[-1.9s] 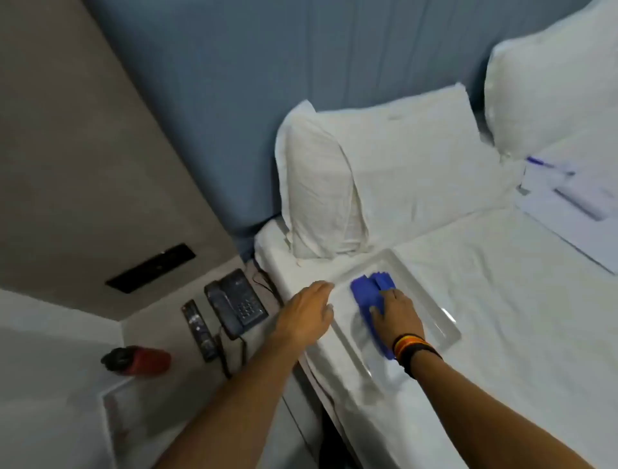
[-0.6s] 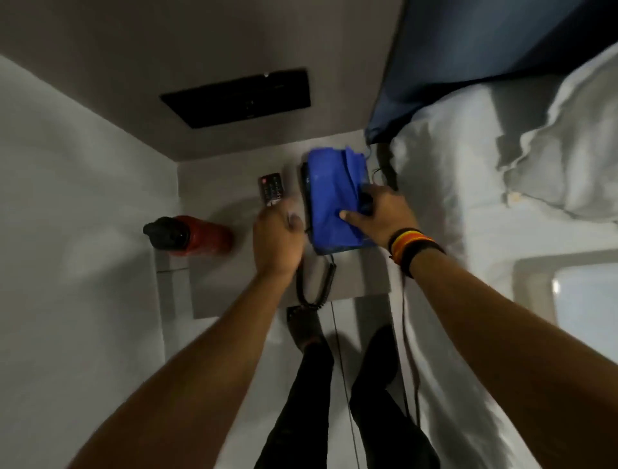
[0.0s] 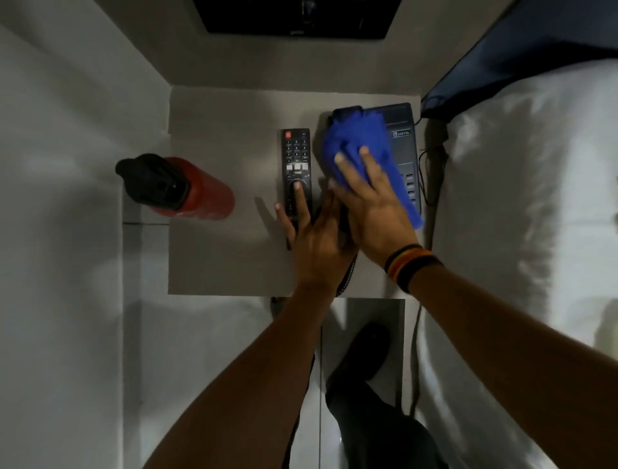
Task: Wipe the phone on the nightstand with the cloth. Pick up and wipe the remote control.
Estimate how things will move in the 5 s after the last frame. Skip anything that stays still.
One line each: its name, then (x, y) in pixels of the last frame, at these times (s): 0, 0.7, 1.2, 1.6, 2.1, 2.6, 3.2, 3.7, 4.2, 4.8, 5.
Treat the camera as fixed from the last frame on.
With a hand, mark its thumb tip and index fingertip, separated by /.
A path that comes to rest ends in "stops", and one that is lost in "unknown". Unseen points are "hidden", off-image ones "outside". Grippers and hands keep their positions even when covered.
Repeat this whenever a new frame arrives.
blue cloth: (369, 155) (366, 118) (374, 209) (438, 131) (402, 240) (410, 194) (366, 152) (386, 265) (361, 230) (402, 230) (339, 190)
black remote control: (297, 179) (297, 179) (297, 179) (297, 179) (297, 179) (297, 179) (297, 179) (297, 179) (285, 191) (305, 246) (322, 262)
left hand: (364, 227)/(339, 190) (378, 222)/(337, 176) (372, 254)/(339, 203) (372, 235)/(342, 197) (363, 238)/(341, 195) (364, 235)/(341, 197) (363, 231)/(332, 219) (299, 231)/(275, 200) (302, 222)/(282, 211) (300, 236)/(325, 275) (291, 243)/(345, 283)
right hand: (351, 205)/(334, 172) (364, 141)/(352, 97) (375, 259)/(360, 215) (457, 166)/(447, 126) (396, 280)/(381, 258) (394, 249)/(381, 208) (376, 208)/(356, 172) (393, 306)/(369, 279) (365, 285)/(351, 245) (416, 198)/(416, 184) (335, 204)/(337, 163)

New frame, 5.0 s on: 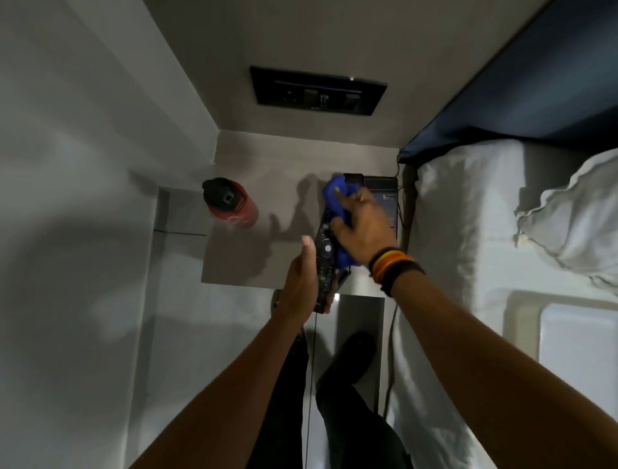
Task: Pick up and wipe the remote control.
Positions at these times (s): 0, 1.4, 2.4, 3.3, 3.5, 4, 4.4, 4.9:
blue cloth: (339, 208) (353, 212) (312, 395) (346, 301) (375, 291) (343, 291) (353, 269) (372, 308)
black remote control: (325, 253) (317, 241) (323, 194) (335, 249) (326, 244) (324, 248) (323, 234) (298, 228)
left hand: (307, 238)/(339, 271) (284, 227)/(324, 249) (287, 186)/(340, 224) (290, 228)/(341, 250) (283, 227)/(337, 253) (320, 239)/(336, 253) (296, 208)/(316, 222) (299, 231)/(301, 239)
right hand: (336, 216)/(338, 191) (344, 237)/(345, 214) (319, 343)/(304, 338) (343, 299)/(337, 308) (387, 259)/(374, 251) (328, 317)/(324, 310) (330, 305)/(325, 281) (384, 307)/(383, 282)

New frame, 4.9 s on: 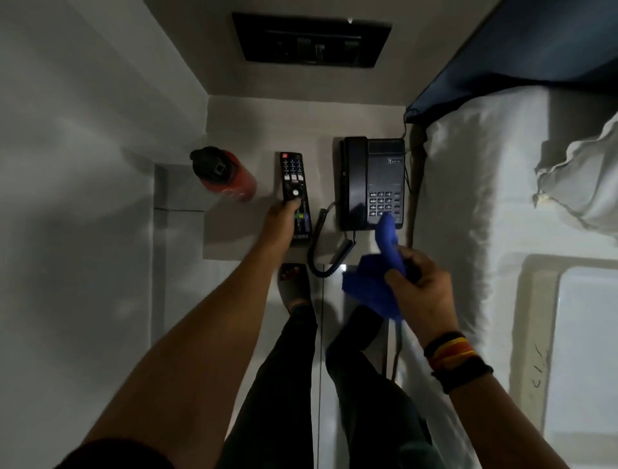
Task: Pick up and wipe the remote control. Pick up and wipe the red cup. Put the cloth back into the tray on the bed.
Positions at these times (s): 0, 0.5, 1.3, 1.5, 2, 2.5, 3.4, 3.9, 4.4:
blue cloth: (377, 276) (384, 270) (344, 196) (239, 82) (292, 223) (271, 203) (324, 238) (374, 270) (540, 360)
black remote control: (295, 195) (295, 159) stops
red bottle with black lid: (223, 173) (223, 173) (239, 162) (260, 166) (206, 158) (206, 149) (233, 166) (240, 181) (240, 181)
left hand: (297, 198)/(301, 207) (291, 192)/(284, 192) (242, 122)/(228, 122) (233, 95)/(241, 102) (197, 96)/(192, 113) (186, 94)/(184, 118) (247, 155)/(219, 141) (308, 179)/(321, 190) (611, 275)/(536, 271)
right hand: (390, 274)/(388, 248) (403, 274)/(407, 250) (353, 191)/(343, 164) (285, 144)/(246, 96) (309, 197)/(280, 189) (272, 265)/(266, 268) (348, 233)/(344, 191) (419, 271)/(399, 205) (539, 455)/(573, 374)

